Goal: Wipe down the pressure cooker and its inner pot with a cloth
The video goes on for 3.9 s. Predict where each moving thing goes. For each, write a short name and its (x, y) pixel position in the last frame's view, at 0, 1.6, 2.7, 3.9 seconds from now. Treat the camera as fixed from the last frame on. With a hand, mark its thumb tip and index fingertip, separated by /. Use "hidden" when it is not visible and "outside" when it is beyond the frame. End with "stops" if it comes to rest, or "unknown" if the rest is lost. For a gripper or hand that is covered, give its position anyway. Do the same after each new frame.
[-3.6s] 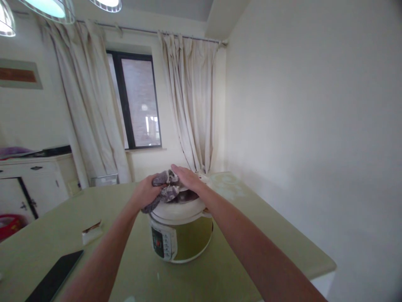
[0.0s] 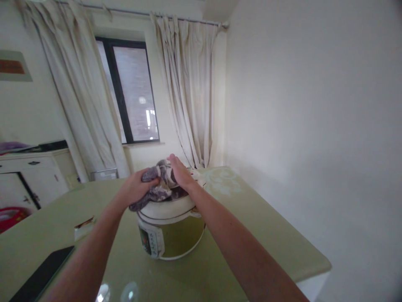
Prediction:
white and gold pressure cooker: (171, 216) (167, 206) (174, 209) (168, 214)
gray patterned cloth: (157, 185) (195, 225) (143, 184) (197, 217)
left hand: (159, 180)/(157, 178) (185, 239)/(190, 233) (146, 182)/(146, 184) (189, 221)/(198, 209)
right hand: (170, 155)/(165, 160) (185, 187)/(180, 171) (190, 191)/(182, 182) (195, 182)/(183, 184)

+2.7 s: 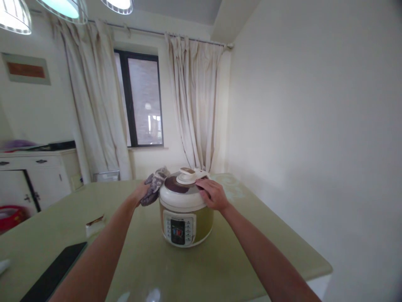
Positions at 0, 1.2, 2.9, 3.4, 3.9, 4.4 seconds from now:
gray patterned cloth: (155, 185) (209, 217) (214, 200) (166, 191) (168, 198) (169, 224)
left hand: (158, 184)/(157, 186) (201, 220)/(209, 209) (174, 187)/(181, 184) (155, 182)/(163, 184) (160, 191)/(161, 190) (161, 191)/(162, 189)
right hand: (201, 193)/(194, 184) (208, 184)/(195, 186) (210, 207)/(216, 193) (162, 193)/(168, 180) (169, 207)/(168, 188) (163, 246)/(159, 238)

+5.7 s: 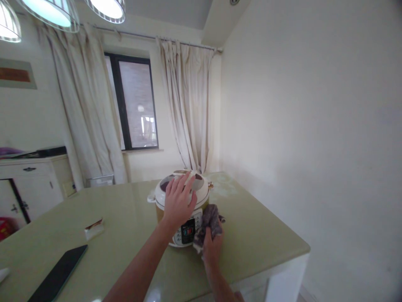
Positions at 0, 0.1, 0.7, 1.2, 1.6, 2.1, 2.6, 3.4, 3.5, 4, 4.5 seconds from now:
white and gold pressure cooker: (182, 209) (182, 208) (183, 208) (186, 206) (189, 203) (189, 204) (189, 204) (191, 208) stops
gray patterned cloth: (209, 225) (206, 220) (214, 181) (214, 201) (188, 212) (219, 215) (223, 206) (190, 184) (188, 184) (186, 186) (180, 197)
left hand: (193, 192)/(195, 177) (194, 182)/(190, 169) (174, 199)/(159, 193) (159, 186)/(164, 183) (176, 174)/(180, 171) (180, 179)/(184, 173) (180, 179)/(185, 179) (177, 170)/(184, 179) (177, 172)/(184, 179) (176, 176)/(182, 177) (179, 184)/(183, 177)
right hand: (211, 223)/(213, 218) (206, 220)/(211, 208) (210, 175)/(211, 178) (212, 199)/(215, 189) (190, 222)/(182, 219) (218, 210)/(218, 205) (223, 198)/(221, 197) (187, 188)/(191, 175) (182, 193)/(187, 178) (183, 191)/(186, 180) (178, 204)/(179, 190)

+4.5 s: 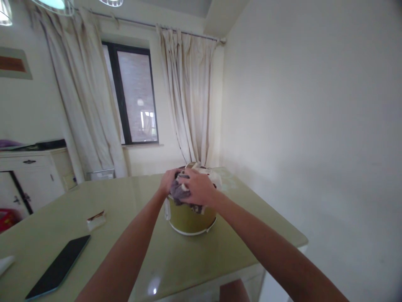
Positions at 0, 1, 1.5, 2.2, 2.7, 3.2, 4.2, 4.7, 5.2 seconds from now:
gray patterned cloth: (181, 190) (209, 184) (203, 192) (170, 231) (221, 212) (217, 202) (211, 192) (208, 187) (225, 192)
left hand: (181, 178)/(184, 172) (176, 171)/(185, 172) stops
right hand: (179, 198)/(180, 184) (206, 186)/(208, 178) (203, 192)/(205, 184) (172, 237)/(170, 223) (224, 199)/(219, 198) (217, 202)/(219, 195) unknown

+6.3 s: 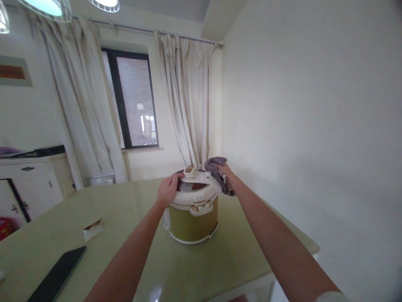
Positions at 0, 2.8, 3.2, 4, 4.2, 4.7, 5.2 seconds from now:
gray patterned cloth: (218, 172) (220, 174) (213, 184) (218, 175) (211, 190) (206, 187) (197, 191)
left hand: (176, 174)/(184, 176) (185, 190)/(186, 184) (178, 183)/(183, 181) (184, 180)/(191, 180) (184, 176)/(190, 178) (181, 177)/(189, 177) (177, 178)/(187, 176)
right hand: (211, 162)/(212, 162) (218, 166)/(217, 165) (212, 179)/(214, 172) (216, 170)/(216, 168) (208, 192)/(211, 180) (203, 191)/(203, 178) (195, 197)/(194, 182)

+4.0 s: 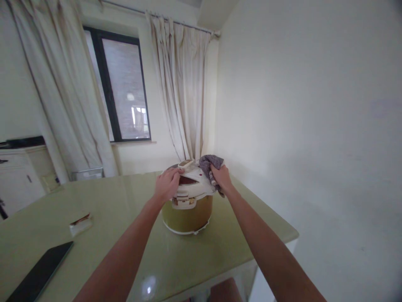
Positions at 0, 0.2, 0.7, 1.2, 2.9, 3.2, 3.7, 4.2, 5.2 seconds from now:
white and gold pressure cooker: (187, 199) (185, 199) (185, 198) (186, 200) (185, 196) (187, 196) (183, 195) (187, 197) (185, 216)
gray patterned cloth: (211, 169) (204, 183) (199, 181) (191, 185) hidden (214, 187) (216, 197) (220, 198) (204, 181)
left hand: (178, 174)/(184, 174) (177, 170)/(184, 172) (174, 171)/(182, 172) (170, 172)/(181, 171) (175, 176)/(182, 174) (177, 175)/(182, 173) (198, 194)/(201, 183) (190, 200)/(196, 188) (165, 181)/(171, 179)
right hand: (210, 164)/(210, 163) (202, 186)/(205, 174) (196, 185)/(196, 173) (188, 191)/(188, 176) unknown

